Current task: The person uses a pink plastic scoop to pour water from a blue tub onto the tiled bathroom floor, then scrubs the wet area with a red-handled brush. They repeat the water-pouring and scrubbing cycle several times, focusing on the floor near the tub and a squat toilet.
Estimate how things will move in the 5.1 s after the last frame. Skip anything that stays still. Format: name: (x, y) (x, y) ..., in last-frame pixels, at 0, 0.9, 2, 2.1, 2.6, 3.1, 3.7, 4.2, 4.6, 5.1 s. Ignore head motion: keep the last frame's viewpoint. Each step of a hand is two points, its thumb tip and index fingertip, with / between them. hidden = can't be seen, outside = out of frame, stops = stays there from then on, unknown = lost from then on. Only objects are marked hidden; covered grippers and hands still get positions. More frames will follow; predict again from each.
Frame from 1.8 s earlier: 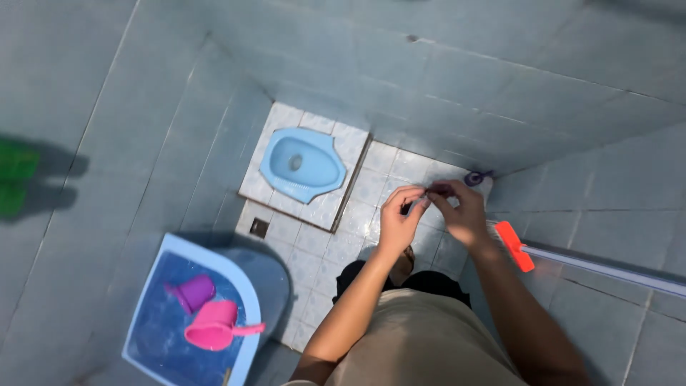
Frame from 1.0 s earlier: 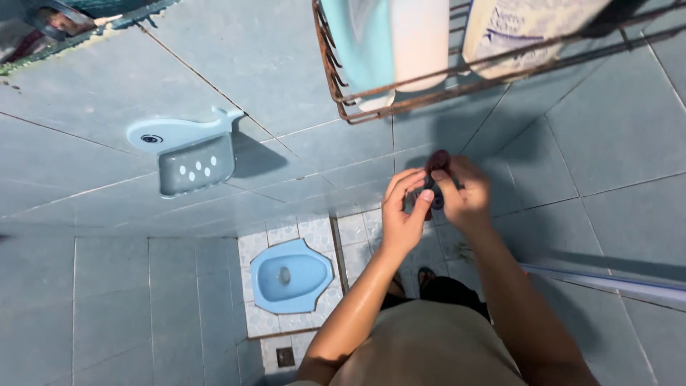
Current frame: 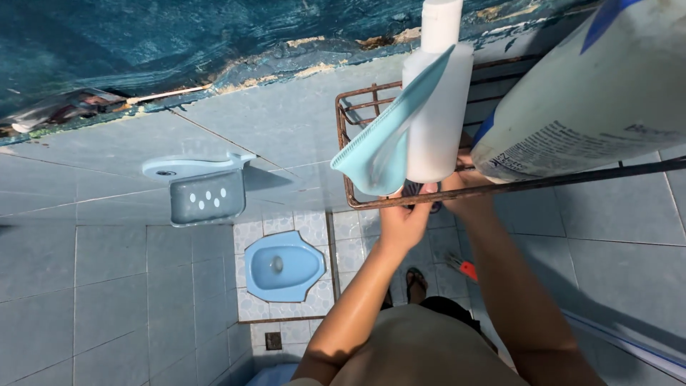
pink heart-shaped plastic scoop: outside outside outside outside outside outside outside (375, 265) (386, 229) (387, 220)
dark red long-handled scrub brush: (450, 172) (429, 163) stops
left hand: (434, 184)/(427, 166) (335, 300)/(321, 290) outside outside outside outside outside (348, 330)/(333, 323) (351, 283)/(336, 275) (350, 276)/(335, 268)
right hand: (430, 167)/(436, 160) (339, 267)/(339, 258) outside outside outside outside outside (388, 302)/(387, 304) (388, 253)/(390, 260) (387, 244)/(388, 250)

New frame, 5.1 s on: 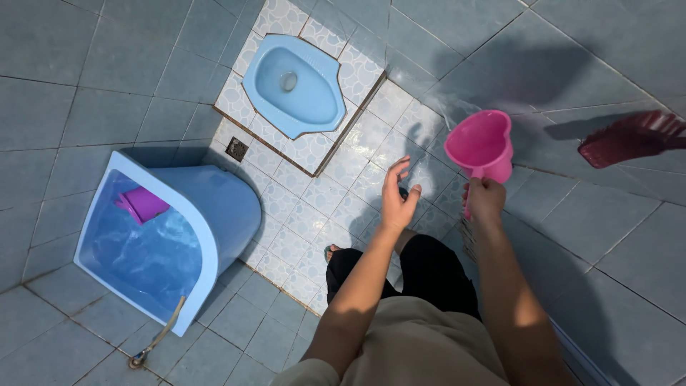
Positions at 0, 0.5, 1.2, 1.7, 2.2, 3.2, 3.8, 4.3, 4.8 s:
pink heart-shaped plastic scoop: (481, 147) (466, 155) (357, 205) (189, 296) (123, 311) (122, 341) outside outside (308, 383)
left hand: (417, 185)/(408, 161) (405, 195)/(394, 173) (323, 251)/(307, 232) (212, 334)/(191, 323) (162, 343)/(146, 342) (172, 356)/(163, 364) outside (315, 385)/outside (316, 371)/(310, 379)
right hand: (474, 179)/(468, 186) (455, 189)/(456, 192) (383, 222)/(383, 230) (248, 291)/(252, 300) (173, 299)/(178, 295) (166, 316)/(167, 313) (282, 382)/(284, 381) (330, 354)/(335, 353) (326, 346)/(332, 345)

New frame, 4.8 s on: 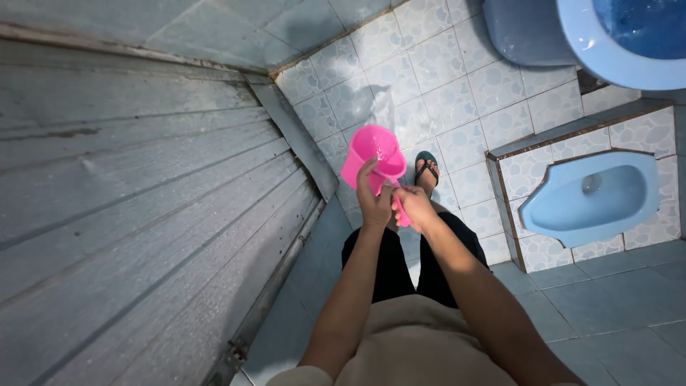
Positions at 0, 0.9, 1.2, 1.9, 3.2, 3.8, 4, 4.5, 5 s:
pink heart-shaped plastic scoop: (374, 158) (458, 92) (610, 15) outside (532, 211) (406, 251) (409, 250) (440, 238) (477, 235)
left hand: (386, 181)/(376, 162) (441, 148)/(439, 117) (524, 94)/(531, 56) outside (537, 172)/(561, 168) (433, 245)/(450, 248) (441, 249)/(457, 252) (454, 221)/(473, 222) (488, 199)/(514, 199)
right hand: (394, 188)/(390, 195) (455, 148)/(448, 157) (566, 99)/(562, 96) outside (479, 195)/(484, 196) (377, 234)/(377, 234) (383, 232)/(380, 234) (410, 221)/(404, 220) (447, 214)/(436, 216)

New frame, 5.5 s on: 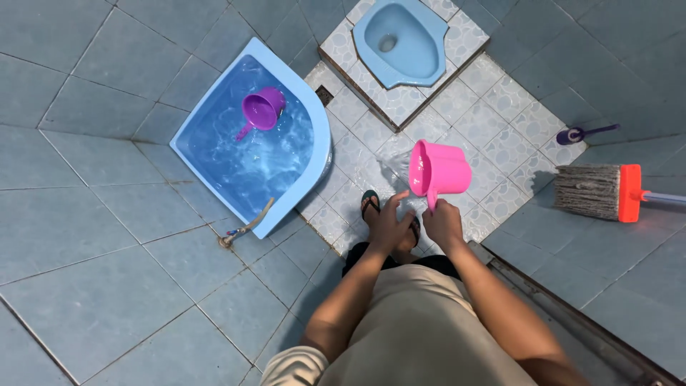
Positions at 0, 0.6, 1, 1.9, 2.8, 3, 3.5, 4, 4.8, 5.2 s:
pink heart-shaped plastic scoop: (438, 170) (411, 137) (374, 119) (270, 135) (253, 150) (271, 139) (386, 133) (443, 167) (427, 165) (418, 158)
left hand: (413, 210)/(406, 192) (386, 189)/(381, 169) (347, 176)/(341, 160) (284, 190)/(272, 183) (272, 179)/(258, 173) (284, 174)/(269, 170) (362, 170)/(355, 156) (408, 187)/(402, 171) (403, 191)/(393, 176) (400, 190)/(387, 175)
right hand: (427, 208)/(433, 210) (404, 189)/(406, 183) (377, 159)/(383, 155) (295, 161)/(297, 153) (288, 165)/(286, 163) (316, 164)/(315, 163) (413, 182)/(412, 180) (451, 209)/(456, 204) (433, 205)/(444, 200) (422, 190)/(438, 194)

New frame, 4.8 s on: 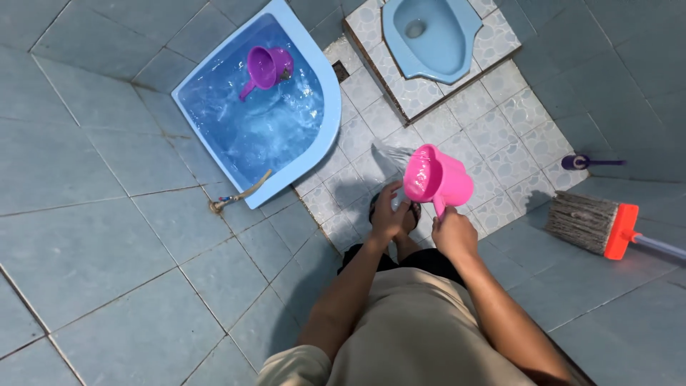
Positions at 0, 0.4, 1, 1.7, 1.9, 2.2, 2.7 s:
pink heart-shaped plastic scoop: (437, 178) (430, 169) (419, 147) (343, 123) (306, 113) (258, 103) (258, 103)
left hand: (408, 198)/(401, 181) (405, 197)/(395, 179) (400, 192)/(391, 176) (326, 167)/(318, 159) (301, 161)/(296, 154) (299, 147)/(293, 136) (481, 118)/(488, 107)
right hand: (435, 219)/(446, 215) (428, 202)/(442, 209) (421, 203)/(433, 201) (351, 162)/(361, 159) (319, 145)/(328, 145) (307, 129)/(311, 112) (503, 111)/(513, 99)

